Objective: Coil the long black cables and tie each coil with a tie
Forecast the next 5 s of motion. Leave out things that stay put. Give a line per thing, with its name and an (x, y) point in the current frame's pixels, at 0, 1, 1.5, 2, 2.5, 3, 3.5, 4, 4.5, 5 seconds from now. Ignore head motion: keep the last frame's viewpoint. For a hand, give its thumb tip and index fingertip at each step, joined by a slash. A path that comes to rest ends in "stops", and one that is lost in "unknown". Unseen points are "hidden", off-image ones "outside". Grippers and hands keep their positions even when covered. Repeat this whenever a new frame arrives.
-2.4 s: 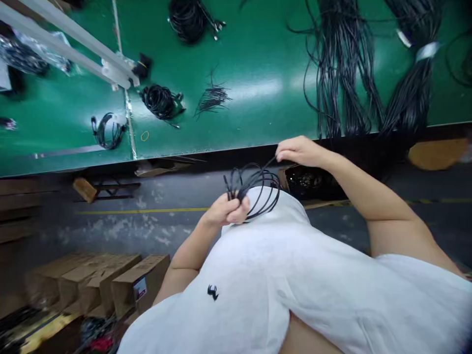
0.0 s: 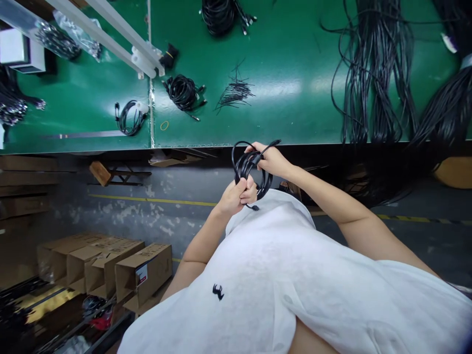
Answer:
black USB cable: (252, 169) (209, 147) (210, 153) (219, 141) (210, 138) (210, 119) (214, 123) (214, 147) (218, 144) (195, 117)
black twist tie: hidden hidden hidden hidden (249, 99) (250, 129) (214, 130) hidden hidden hidden
left hand: (245, 176)/(246, 189) (196, 157)/(206, 165) (192, 154)/(204, 168) (211, 142)/(214, 152) (202, 138)/(212, 146) (207, 123)/(220, 132) (207, 131)/(215, 133) (217, 132)/(215, 139) (218, 124)/(215, 134) (206, 114)/(197, 96)
right hand: (249, 162)/(246, 154) (218, 148)/(222, 157) (211, 145)/(202, 142) (221, 137)/(219, 139) (250, 98)/(252, 101) (245, 124)/(247, 128) (209, 132)/(214, 139) (209, 135)/(212, 145) (208, 131)/(219, 139) (202, 107)/(209, 113)

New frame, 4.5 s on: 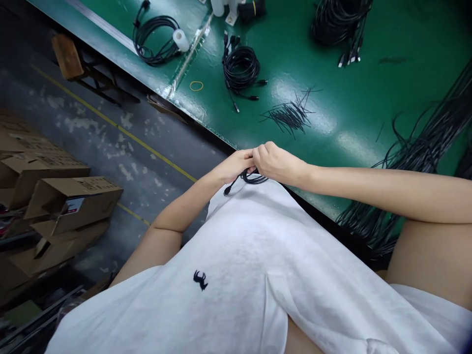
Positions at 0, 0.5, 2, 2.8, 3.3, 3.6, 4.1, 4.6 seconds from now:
black USB cable: (252, 175) (248, 131) (269, 136) (267, 150) (271, 148) (268, 157) (276, 135) (276, 139)
left hand: (266, 160)/(256, 163) (261, 140)/(265, 114) (273, 146)/(275, 137) (272, 163)/(271, 159) (276, 156)/(273, 146) (279, 150)/(273, 149) (281, 137)/(282, 140) (268, 127)/(265, 136)
right hand: (254, 162)/(254, 167) (261, 128)/(262, 134) (277, 142)/(277, 145) (272, 140)/(272, 142) (281, 135)/(282, 139) (278, 148)/(279, 150) (282, 145)/(279, 154) (293, 116)/(286, 128)

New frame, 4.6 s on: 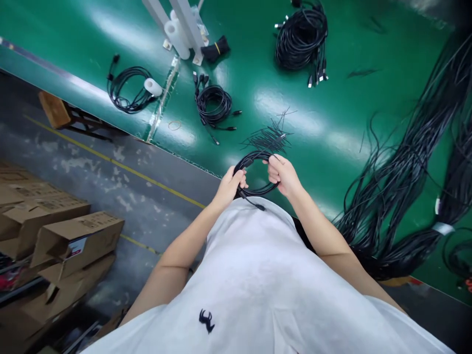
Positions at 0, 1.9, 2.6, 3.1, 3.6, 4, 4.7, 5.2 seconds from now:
black USB cable: (257, 173) (215, 108) stops
black USB cable: hidden outside outside (344, 285) (252, 232) (257, 282) (223, 239) (260, 280)
left hand: (245, 166)/(245, 172) (329, 309)/(338, 297) outside/(295, 348) (236, 228)/(232, 231) (225, 236)/(236, 241) (246, 252)/(250, 243) (188, 239)/(200, 238) (250, 293)/(249, 295)

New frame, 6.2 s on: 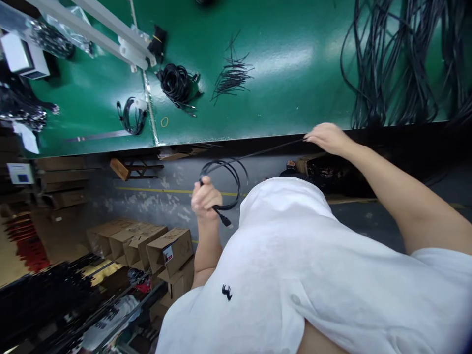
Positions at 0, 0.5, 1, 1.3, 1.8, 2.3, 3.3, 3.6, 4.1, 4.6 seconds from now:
black USB cable: (223, 183) (244, 167) (229, 178) (212, 177) (228, 182) (246, 175) (213, 185) (225, 183) (257, 181) (254, 147)
left hand: (195, 178)/(206, 181) (250, 179)/(255, 181) (196, 183)/(210, 182) (198, 176)/(205, 165) (192, 195)/(203, 185) (253, 191)/(257, 190) (194, 179)/(189, 165) (242, 184)/(245, 181) (262, 194)/(263, 198) (268, 161)/(266, 165)
right hand: (308, 139)/(304, 142) (269, 189)/(271, 194) (332, 126)/(332, 133) (290, 198)/(295, 200) (302, 144)/(306, 153) (272, 179)/(268, 184) unknown

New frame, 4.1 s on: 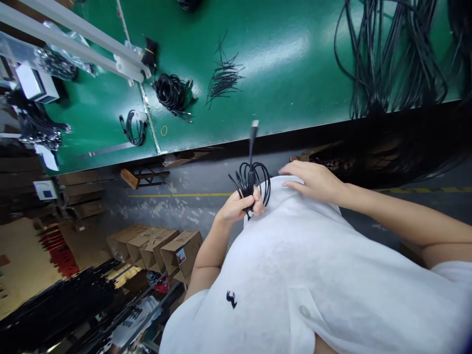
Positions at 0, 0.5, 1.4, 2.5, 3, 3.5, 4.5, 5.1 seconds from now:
black USB cable: (252, 184) (250, 145) (231, 174) (177, 146) (186, 133) (196, 129) (204, 159) (207, 161)
black twist tie: hidden hidden hidden (245, 70) (240, 67) (205, 139) hidden hidden
left hand: (258, 197)/(261, 200) (260, 163)/(260, 167) (228, 175)/(237, 178) (190, 154)/(200, 162) (194, 140)/(205, 146) (200, 137)/(217, 143) (208, 150)/(208, 144) (202, 147)/(200, 145)
right hand: (280, 182)/(272, 175) (253, 149)/(258, 160) (231, 157)/(231, 159) (246, 70)/(249, 70) (245, 73)/(245, 74) (203, 138)/(209, 142) (206, 153)/(208, 155) (196, 149)/(203, 148)

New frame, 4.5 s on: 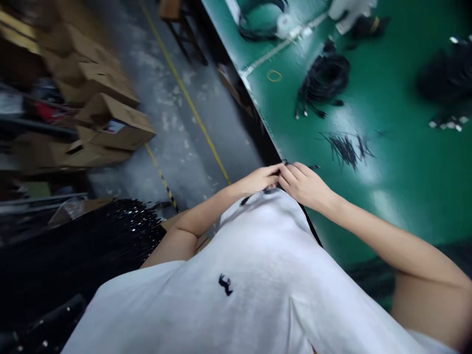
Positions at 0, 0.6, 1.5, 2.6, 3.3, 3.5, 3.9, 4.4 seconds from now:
black USB cable: (274, 181) (270, 182) (282, 166) (285, 145) (311, 143) (303, 126) (332, 74) (335, 78)
left hand: (283, 177)/(288, 173) (283, 168)/(285, 164) (293, 161)/(285, 155) (297, 154)/(300, 155) (304, 138)/(299, 143) (295, 116)/(295, 120) (320, 68)/(320, 68) (280, 145)/(283, 145)
right hand: (282, 181)/(276, 176) (284, 170)/(282, 169) (294, 150)/(296, 159) (299, 150)/(299, 153) (319, 141)/(313, 151) (323, 121)/(313, 131) (296, 187)/(292, 189) (281, 229)/(278, 231)

